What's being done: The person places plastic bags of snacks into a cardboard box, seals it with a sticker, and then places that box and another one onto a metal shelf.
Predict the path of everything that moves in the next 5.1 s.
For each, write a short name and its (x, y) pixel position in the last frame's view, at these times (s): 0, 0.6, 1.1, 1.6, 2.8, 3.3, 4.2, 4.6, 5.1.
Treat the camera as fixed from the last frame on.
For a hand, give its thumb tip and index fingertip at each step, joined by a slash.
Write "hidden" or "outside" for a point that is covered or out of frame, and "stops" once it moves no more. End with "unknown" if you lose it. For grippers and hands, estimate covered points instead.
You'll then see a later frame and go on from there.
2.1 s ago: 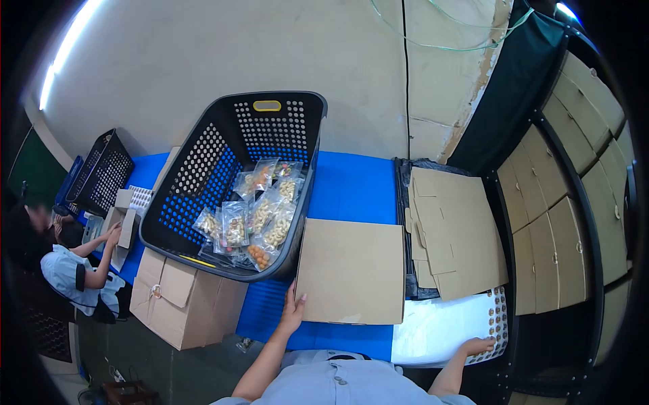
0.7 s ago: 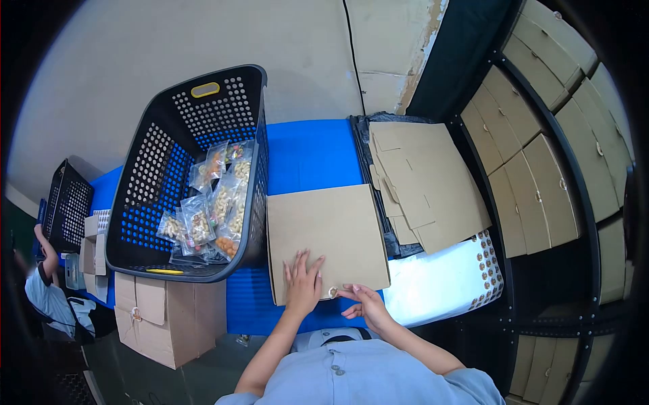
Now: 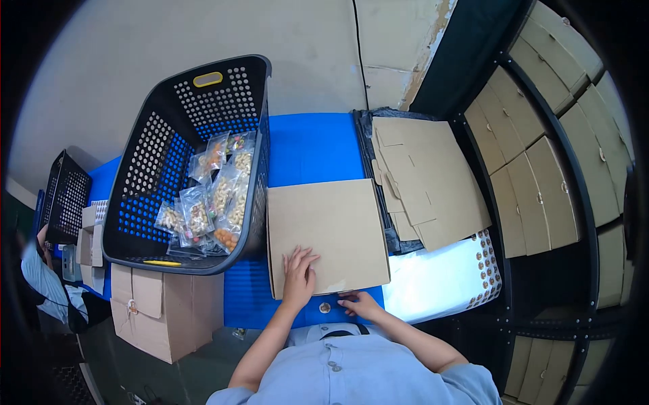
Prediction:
round sticker: (324, 308) (324, 308) (324, 309) (324, 310) (334, 290) (326, 308) (327, 296) (332, 300) (333, 294)
left hand: (311, 269)/(317, 258) (310, 269)/(318, 261) (309, 268)/(317, 261) (309, 268)/(317, 260) (324, 294)/(325, 289) (318, 315)/(320, 317) (324, 305)/(318, 293) (329, 309)/(327, 286) (309, 290)/(308, 281)
right hand: (339, 302)/(340, 297) (329, 309)/(324, 302) (325, 312)/(324, 304) (324, 314)/(325, 309) (339, 300)/(337, 274) (333, 315)/(333, 306) (338, 298)/(339, 290) (338, 301)/(336, 298) (337, 293)/(346, 286)

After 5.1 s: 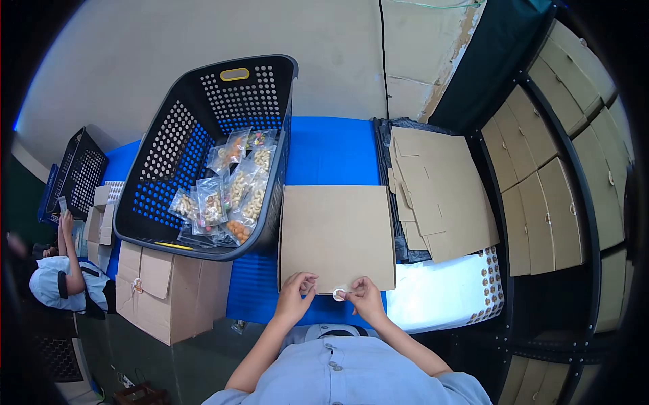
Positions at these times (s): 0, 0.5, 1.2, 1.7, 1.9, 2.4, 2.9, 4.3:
large flat cardboard box: (337, 239) (337, 239) (337, 239) (337, 239) (337, 239) (337, 239) (337, 239) (353, 246)
round sticker: (339, 295) (340, 293) (337, 292) (338, 293) (338, 293) (337, 291) (337, 289) (351, 314)
left hand: (315, 288)/(315, 279) (333, 300)/(336, 292) (327, 289)/(328, 286) (332, 296)/(334, 291) (332, 296)/(335, 291) (336, 297)/(338, 291) (331, 296)/(334, 289) (292, 298)/(290, 287)
right hand: (342, 294)/(352, 289) (344, 292)/(355, 288) (342, 291)/(356, 286) (342, 291)/(356, 285) (341, 290)/(354, 287) (355, 283)/(364, 286) (343, 294)/(342, 282) (406, 297)/(420, 275)

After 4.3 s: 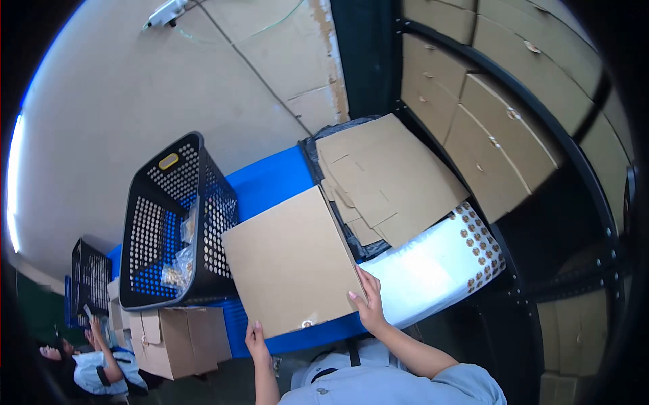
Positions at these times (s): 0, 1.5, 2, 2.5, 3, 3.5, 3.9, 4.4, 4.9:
large flat cardboard box: (292, 263) hidden hidden hidden hidden (580, 373) (580, 369) (581, 363) (580, 362)

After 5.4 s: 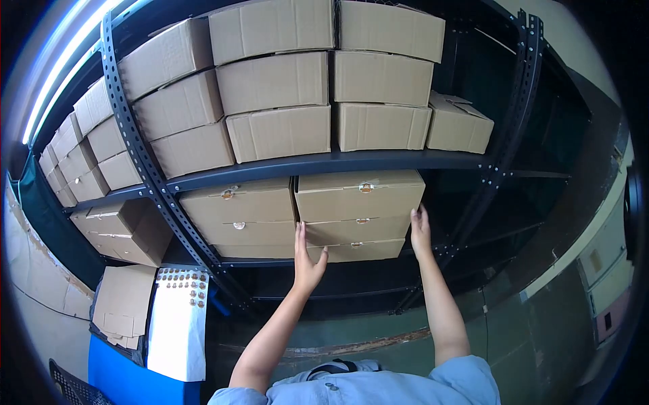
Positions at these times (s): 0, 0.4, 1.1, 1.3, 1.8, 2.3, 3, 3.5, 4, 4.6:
small cardboard box with folded flaps: hidden hidden hidden hidden hidden hidden (277, 358) (547, 190) (513, 89) (488, 82)
left hand: (324, 248)/(302, 222) (314, 265)/(300, 242) outside unknown
right hand: (414, 210)/(418, 201) (395, 233)/(410, 225) (243, 348)/(243, 324) (188, 401)/(175, 381) unknown

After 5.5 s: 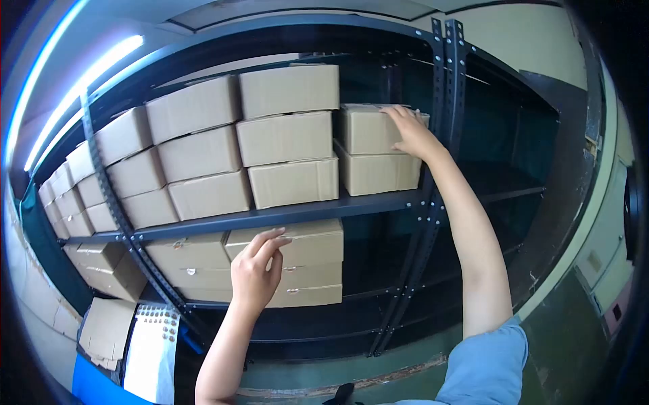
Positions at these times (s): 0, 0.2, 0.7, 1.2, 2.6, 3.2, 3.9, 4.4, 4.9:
small cardboard box with folded flaps: hidden hidden hidden hidden (230, 347) (387, 203) (396, 74) (392, 92) (376, 78)
left hand: (276, 249)/(286, 241) (236, 293)/(243, 287) outside/(117, 398) unknown
right hand: (396, 146)/(382, 111) (400, 133)/(382, 111) (213, 252)/(199, 233) unknown

